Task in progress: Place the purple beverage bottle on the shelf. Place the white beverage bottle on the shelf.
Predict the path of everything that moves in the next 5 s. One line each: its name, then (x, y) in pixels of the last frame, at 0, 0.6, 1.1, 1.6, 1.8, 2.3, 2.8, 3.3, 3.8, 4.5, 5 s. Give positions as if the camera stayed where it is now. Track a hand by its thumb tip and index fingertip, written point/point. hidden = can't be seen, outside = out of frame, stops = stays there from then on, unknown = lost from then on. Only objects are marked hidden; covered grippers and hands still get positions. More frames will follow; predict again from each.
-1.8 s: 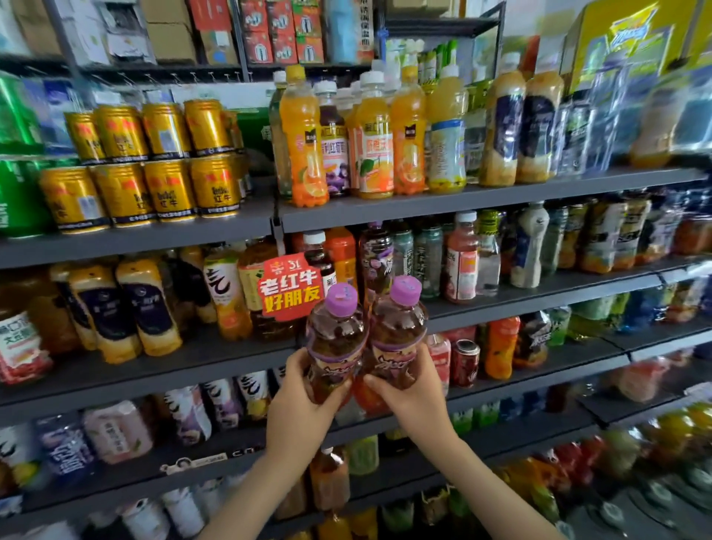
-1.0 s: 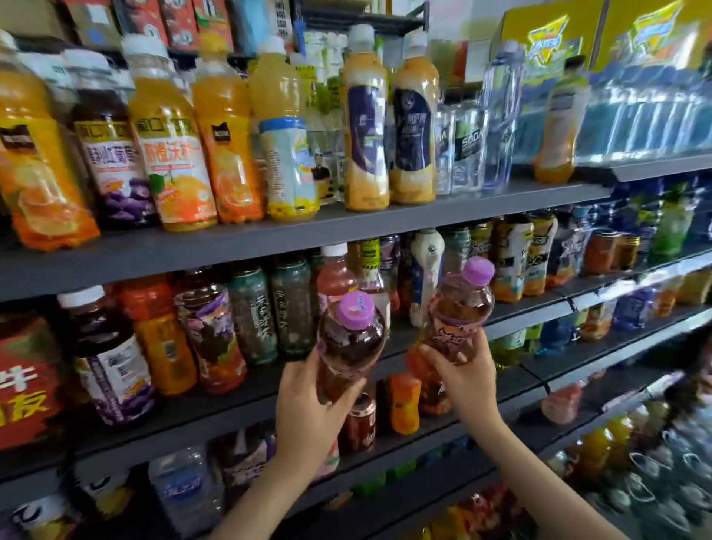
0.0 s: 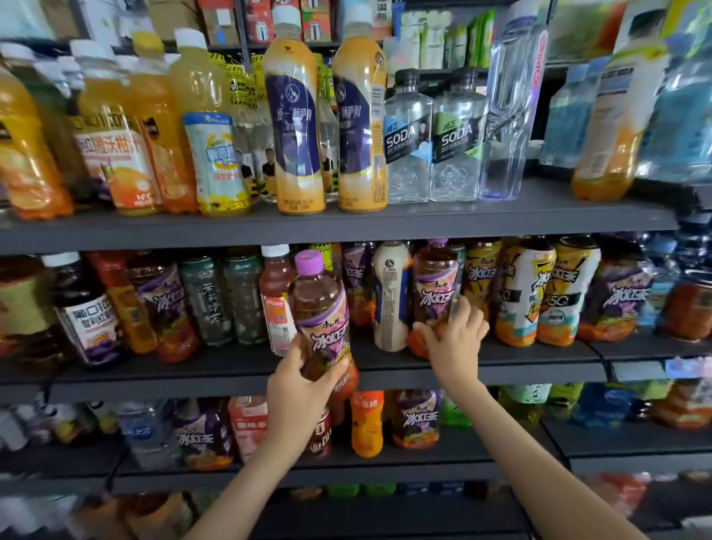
purple-capped iced tea bottle: (323, 323) (273, 318) (281, 317) (356, 308) (380, 304) (388, 296) (342, 314) hidden hidden hidden hidden
white milk tea bottle with blue label: (390, 296) (387, 267) (359, 290) (436, 335) (471, 339) (447, 348) (225, 418) outside outside outside (21, 331)
left hand: (346, 361)/(320, 335) (309, 356)/(287, 333) (311, 351)/(287, 326) (372, 348)/(350, 310) (393, 342)/(373, 312) (395, 345)/(372, 307) (219, 455)/(216, 408) outside outside outside outside
right hand: (417, 324)/(458, 300) (368, 278)/(413, 239) (347, 308)/(366, 268) (405, 340)/(457, 291) (441, 345)/(499, 298) (424, 348)/(463, 287) (176, 444)/(200, 355) outside outside outside outside

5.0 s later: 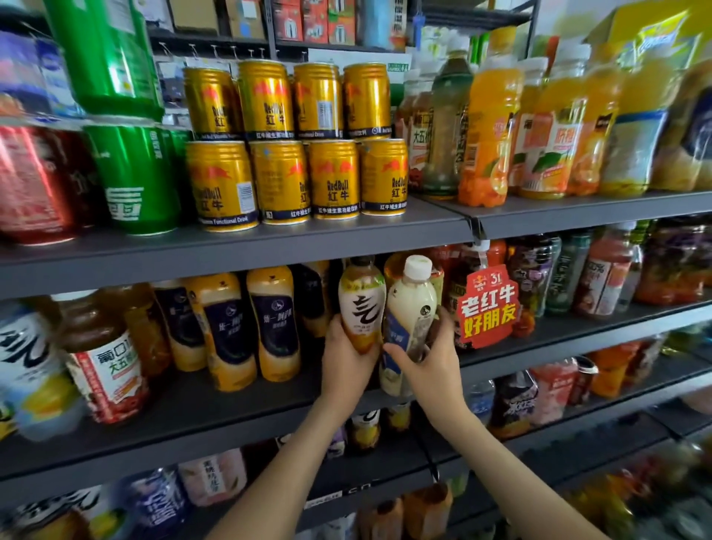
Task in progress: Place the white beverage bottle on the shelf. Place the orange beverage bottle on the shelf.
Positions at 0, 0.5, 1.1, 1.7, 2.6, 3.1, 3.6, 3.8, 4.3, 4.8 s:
white milk tea bottle with blue label: (407, 325) (368, 312) (364, 299) stops
black-capped orange sparkling water bottle: (362, 303) (285, 336) (232, 370) (243, 530) (260, 458) (288, 475) (291, 480) (263, 475) (247, 448) (248, 451)
large pink peach oolong tea bottle: (211, 477) (211, 477) (211, 477) (211, 477) (211, 477) (217, 448) (204, 497) outside outside outside
left hand: (383, 339)/(351, 314) (322, 382)/(298, 340) (268, 425)/(242, 379) outside/(234, 529) (216, 513)/(188, 475) (244, 448)/(182, 433) (238, 494)/(170, 495) (198, 539)/outside outside outside
right hand: (385, 346)/(426, 305) (350, 336)/(383, 292) (351, 346)/(378, 295) outside/(249, 520) (237, 483)/(273, 454) (252, 505)/(291, 466) (258, 507)/(285, 475) (242, 498)/(263, 473) (236, 472)/(267, 439) outside

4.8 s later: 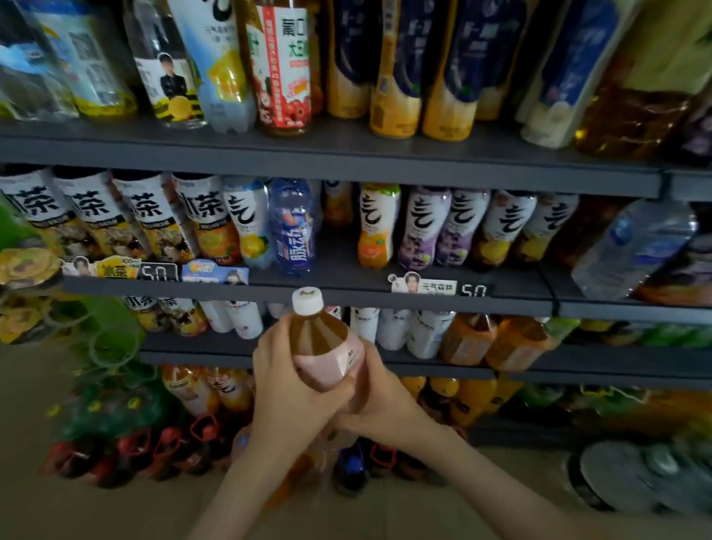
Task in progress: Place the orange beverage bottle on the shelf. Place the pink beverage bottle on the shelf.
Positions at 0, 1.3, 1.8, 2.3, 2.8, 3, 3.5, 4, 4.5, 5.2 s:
large pink peach oolong tea bottle: (325, 356) (535, 386) (532, 389) (549, 393) (500, 381) (478, 359) (477, 346) (480, 338) stops
large orange jasmine honey tea bottle: (468, 338) (468, 338) (478, 341) (482, 345) (443, 379) (429, 374) (429, 363) (442, 374) (499, 410) (651, 455)
left hand: (351, 376)/(295, 308) (505, 370)/(495, 354) (494, 345)/(464, 317) (505, 353)/(473, 325) (461, 386)/(421, 356) (450, 380)/(410, 348) (453, 369)/(412, 339) (464, 377)/(429, 347) (515, 436)/(516, 413) (698, 463)/(647, 425)
right hand: (320, 416)/(341, 333) (520, 402)/(549, 360) (511, 396)/(558, 373) (527, 400)/(576, 383) (477, 391)/(528, 366) (456, 362)/(503, 346) (457, 348)/(499, 334) (455, 412)/(484, 368) (503, 435)/(516, 383) (686, 464)/(615, 417)

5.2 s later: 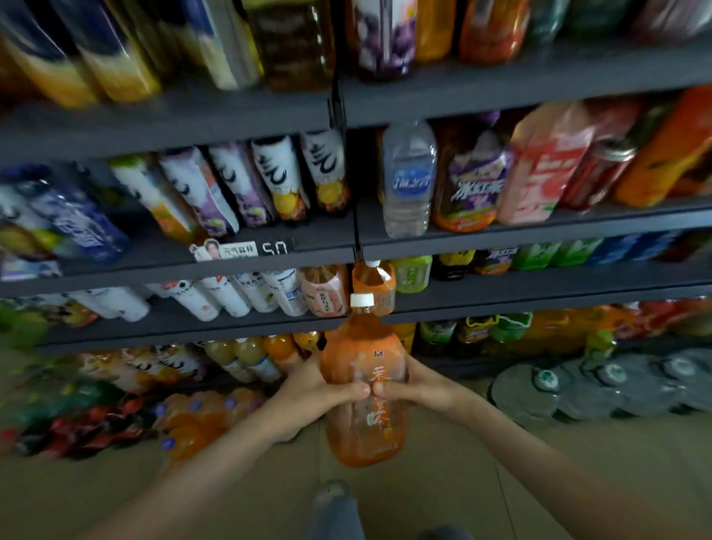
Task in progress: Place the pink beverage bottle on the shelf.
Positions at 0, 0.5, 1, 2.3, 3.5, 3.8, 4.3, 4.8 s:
large orange jasmine honey tea bottle: (365, 384) (379, 376) (601, 334) outside outside outside outside outside
left hand: (374, 388)/(367, 358) (421, 401)/(389, 347) outside/(623, 249) (656, 80)/(603, 6) outside outside outside outside
right hand: (362, 391)/(361, 352) (386, 380)/(429, 307) (615, 318)/(707, 266) outside outside outside outside outside

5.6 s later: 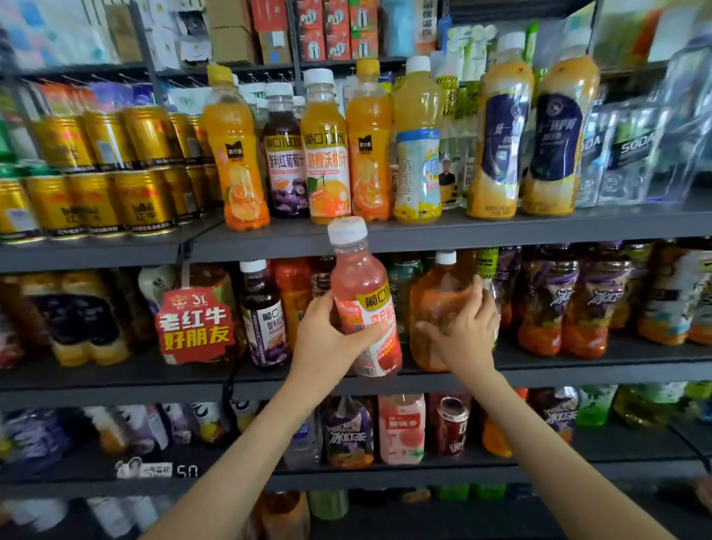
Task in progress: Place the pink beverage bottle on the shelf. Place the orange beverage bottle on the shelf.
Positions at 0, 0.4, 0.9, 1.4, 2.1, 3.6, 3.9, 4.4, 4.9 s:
white-capped pinkish red juice bottle: (364, 301) (355, 263) (403, 168) (591, 169) (313, 157) (414, 139) (440, 148) (451, 153) (376, 153)
yellow-capped orange juice bottle: (369, 145) (369, 145) (369, 145) (369, 145) (369, 145) (369, 145) (369, 145) (369, 139) (251, 112)
left hand: (388, 327)/(365, 295) (392, 298)/(365, 258) (418, 235)/(382, 159) (471, 197)/(461, 162) (264, 170)/(218, 154) (350, 153)/(325, 83) (393, 121)/(348, 71) (395, 130)/(351, 73) (267, 87)/(204, 39)
right hand: (416, 327)/(477, 283) (368, 278)/(385, 241) (379, 219)/(402, 174) (554, 187)/(571, 170) (306, 162)/(325, 154) (395, 131)/(414, 130) (416, 144)/(437, 136) (424, 150)/(445, 142) (344, 145)/(380, 142)

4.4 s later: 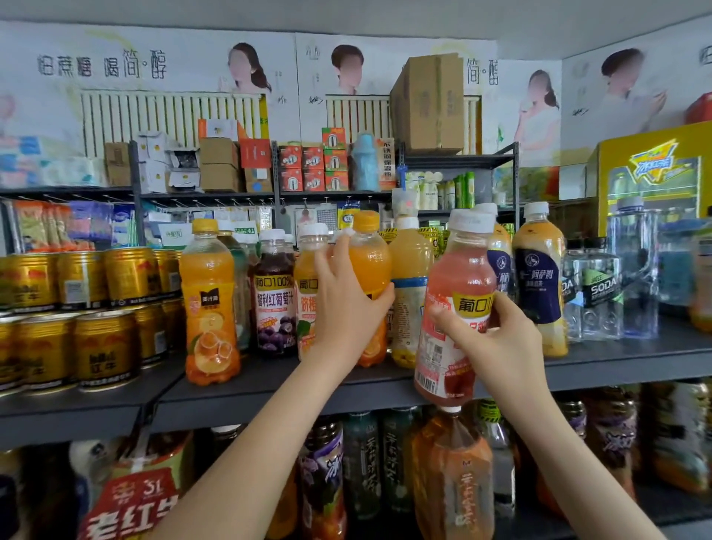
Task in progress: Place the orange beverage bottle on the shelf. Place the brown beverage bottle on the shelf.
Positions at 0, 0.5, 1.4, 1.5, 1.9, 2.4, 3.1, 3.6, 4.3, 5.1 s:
white-capped pinkish red juice bottle: (456, 310) (375, 299) (353, 289) (353, 294) (353, 294) (353, 294) (353, 294) hidden hidden hidden
yellow-capped orange juice bottle: (368, 287) (255, 271) (232, 316) (219, 328) (125, 453) (286, 383) (101, 443) outside outside outside
yellow-capped orange juice bottle: (209, 303) (209, 303) (209, 303) (209, 303) (209, 303) (211, 301) outside hidden outside outside
left hand: (394, 280)/(351, 230) (277, 253)/(214, 206) (251, 296)/(204, 241) (244, 308)/(194, 247) (111, 389)/(106, 333) (229, 332)/(185, 311) outside outside outside outside
right hand: (432, 309)/(451, 300) (345, 296)/(378, 288) (311, 323)/(339, 284) (226, 350)/(273, 288) (78, 510)/(122, 429) (251, 407)/(276, 369) (34, 502)/(70, 446) outside outside outside

